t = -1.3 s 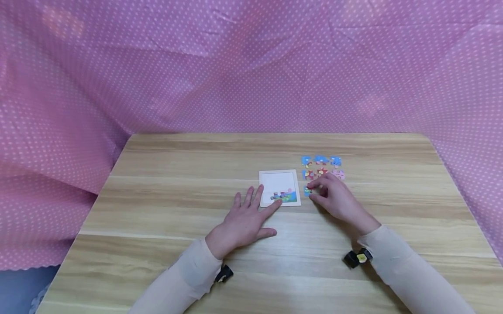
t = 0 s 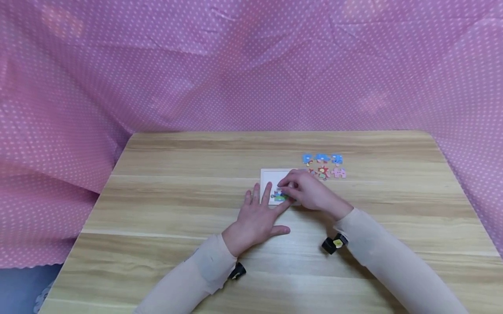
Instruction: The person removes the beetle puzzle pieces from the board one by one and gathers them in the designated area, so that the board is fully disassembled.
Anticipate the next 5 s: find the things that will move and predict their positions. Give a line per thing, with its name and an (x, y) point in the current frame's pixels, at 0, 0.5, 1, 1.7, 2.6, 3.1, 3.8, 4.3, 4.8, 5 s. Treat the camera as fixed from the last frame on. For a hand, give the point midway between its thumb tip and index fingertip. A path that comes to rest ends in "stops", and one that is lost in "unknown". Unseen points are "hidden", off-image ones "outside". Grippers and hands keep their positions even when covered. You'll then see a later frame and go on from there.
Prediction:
green and blue puzzle edge piece: (279, 195) (279, 196) (278, 195) (279, 195) (298, 189) (316, 188) (326, 190) stops
right hand: (276, 189) (274, 192) (273, 191) (273, 192) (293, 183) (312, 182) (322, 185) (320, 190) stops

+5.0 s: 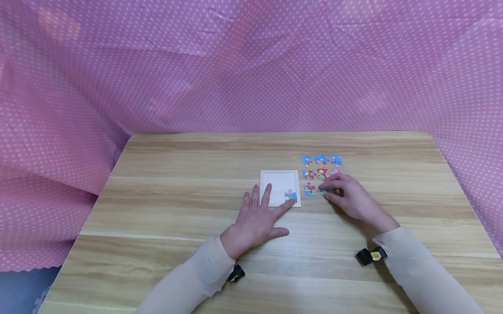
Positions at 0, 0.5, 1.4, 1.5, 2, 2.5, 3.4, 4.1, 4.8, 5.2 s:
blue, green and pink puzzle corner piece: (291, 195) (291, 195) (290, 196) (290, 196) (291, 195) (291, 197) (303, 192) (320, 191) (340, 191) (341, 190)
right hand: (318, 192) (312, 190) (286, 193) (286, 194) (287, 194) (288, 192) (299, 187) (319, 186) (336, 184) (338, 184)

